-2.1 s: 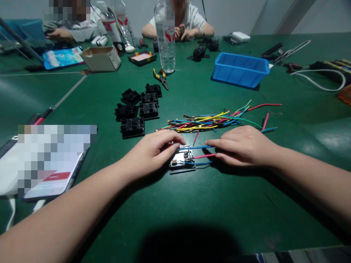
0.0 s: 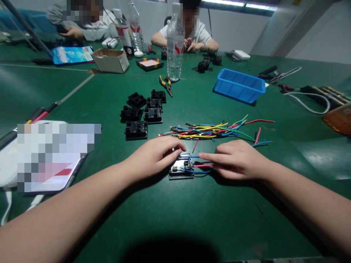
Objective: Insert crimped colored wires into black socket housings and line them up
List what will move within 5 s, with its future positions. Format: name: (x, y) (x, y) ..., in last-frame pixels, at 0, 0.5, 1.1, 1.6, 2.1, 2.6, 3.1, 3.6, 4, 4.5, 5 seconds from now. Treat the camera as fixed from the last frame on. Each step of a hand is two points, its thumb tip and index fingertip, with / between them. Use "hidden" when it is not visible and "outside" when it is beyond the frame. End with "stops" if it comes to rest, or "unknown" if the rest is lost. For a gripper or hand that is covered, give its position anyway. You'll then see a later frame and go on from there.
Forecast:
left hand: (181, 152)/(185, 153) (180, 152)/(185, 153) (174, 143)/(177, 142) (172, 143)/(175, 135) (173, 146)/(176, 143) (172, 147)/(176, 145) (173, 147)/(176, 146) (174, 148)/(178, 147) stops
right hand: (215, 168)/(199, 157) (215, 167)/(199, 156) (216, 167)/(199, 156) (215, 166)/(199, 155) (214, 166)/(198, 155) (214, 166)/(199, 155) (214, 165)/(199, 155) (219, 147)/(212, 142) (225, 138)/(220, 136) (219, 139)/(217, 137) (220, 140)/(217, 139)

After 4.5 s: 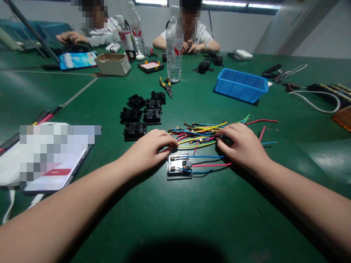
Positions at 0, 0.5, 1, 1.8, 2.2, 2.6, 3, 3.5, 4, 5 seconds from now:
blue crimped wire: hidden (193, 135) (191, 134) (195, 136) (196, 138) (199, 139) (200, 138) (199, 138) (199, 139) (197, 133)
left hand: (172, 149)/(177, 149) (173, 148)/(177, 149) (162, 135)/(163, 126) (169, 140)/(169, 138) (171, 145)/(171, 145) (170, 147)/(170, 148) (171, 146)/(172, 146) (170, 144)/(170, 144) (172, 144)/(171, 144) (167, 138)/(172, 130)
right hand: (218, 140)/(217, 138) (219, 141)/(215, 140) (221, 141)/(217, 140) (217, 138)/(214, 136) (219, 137)/(215, 136) (226, 135)/(221, 130) (229, 139)/(222, 134) (228, 147)/(219, 143) (225, 145)/(222, 145) (223, 143)/(219, 142)

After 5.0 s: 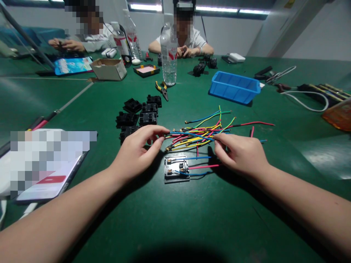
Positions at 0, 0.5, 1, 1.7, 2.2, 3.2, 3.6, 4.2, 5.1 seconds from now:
black socket housing with wires: (177, 169) (177, 169) (178, 168) (176, 159) (176, 160) (176, 162) stops
blue crimped wire: (193, 134) (193, 151) (190, 154) (191, 151) (192, 151) (191, 148) (191, 151) stops
left hand: (163, 140)/(168, 133) (169, 152)/(176, 148) (179, 169)/(182, 152) (178, 161)/(177, 148) (177, 161)/(177, 149) (176, 167)/(178, 154) (176, 166)/(178, 153) (176, 166)/(180, 158) (177, 167)/(178, 158)
right hand: (218, 144)/(214, 143) (212, 157)/(201, 151) (212, 162)/(200, 157) (217, 161)/(201, 157) (216, 162)/(201, 158) (216, 156)/(201, 152) (217, 157)/(202, 155) (215, 159)/(202, 156) (214, 164)/(201, 159)

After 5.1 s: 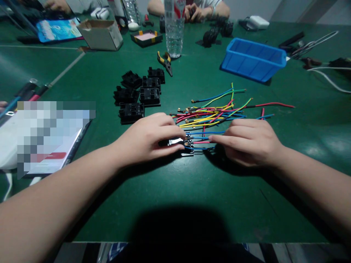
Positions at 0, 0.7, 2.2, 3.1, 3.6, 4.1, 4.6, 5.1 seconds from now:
black socket housing with wires: (182, 143) (182, 143) (182, 148) (194, 159) (193, 159) (193, 159) (193, 158) (191, 156)
blue crimped wire: (200, 134) (199, 134) (196, 136) (199, 148) stops
left hand: (182, 147)/(183, 139) (182, 146)/(184, 139) (189, 157)/(192, 138) (197, 164)/(195, 153) (198, 167)/(197, 154) (198, 167)/(198, 154) (195, 163)/(197, 152) (204, 165)/(195, 154)
right hand: (223, 146)/(209, 140) (222, 147)/(208, 142) (218, 144)/(206, 136) (199, 154)/(185, 144) (197, 159)/(182, 148) (197, 159)/(179, 147) (197, 162)/(186, 150) (197, 164)/(189, 151)

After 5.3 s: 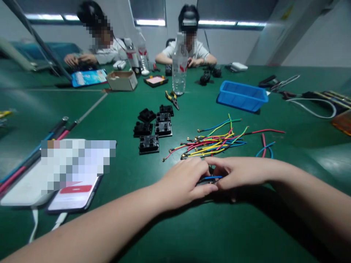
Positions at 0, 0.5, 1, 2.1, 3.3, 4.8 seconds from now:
black socket housing with wires: (206, 180) (200, 179) (197, 169) (192, 160) (198, 163) (200, 167)
blue crimped wire: (213, 178) (211, 172) (215, 166) (207, 162) (207, 161) (213, 164)
left hand: (219, 188)/(210, 180) (216, 202)/(207, 170) (200, 164)/(197, 150) (197, 165)/(196, 150) (199, 158)/(198, 157) (207, 171)/(208, 160)
right hand: (217, 192)/(205, 178) (209, 187)/(215, 187) (217, 191)/(219, 185) (204, 171)/(204, 176) (207, 169)/(215, 174) (208, 175)/(197, 164)

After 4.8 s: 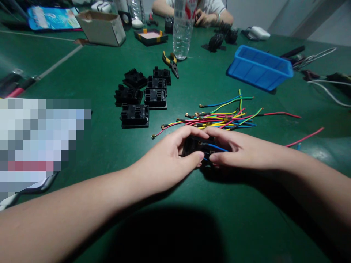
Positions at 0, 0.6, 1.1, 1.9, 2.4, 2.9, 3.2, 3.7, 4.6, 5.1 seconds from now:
blue crimped wire: (216, 147) (216, 149) (209, 145) (216, 150) (211, 149) (214, 149) (214, 148) (213, 151) (210, 147) (218, 152)
left hand: (208, 155)/(210, 141) (209, 143)/(207, 141) (208, 154)/(209, 139) (203, 159)/(209, 142) (207, 145)/(209, 142) (202, 150)/(206, 142) (200, 160)/(208, 140) (208, 145)/(203, 144) (208, 155)/(206, 141) (204, 148)/(205, 142)
right hand: (206, 159)/(194, 145) (204, 161)/(190, 144) (204, 152)/(192, 143) (205, 161)/(197, 150) (205, 156)/(197, 150) (203, 163)/(194, 150) (206, 159)/(194, 148) (203, 163)/(194, 150) (205, 157)/(192, 147) (208, 172)/(194, 150)

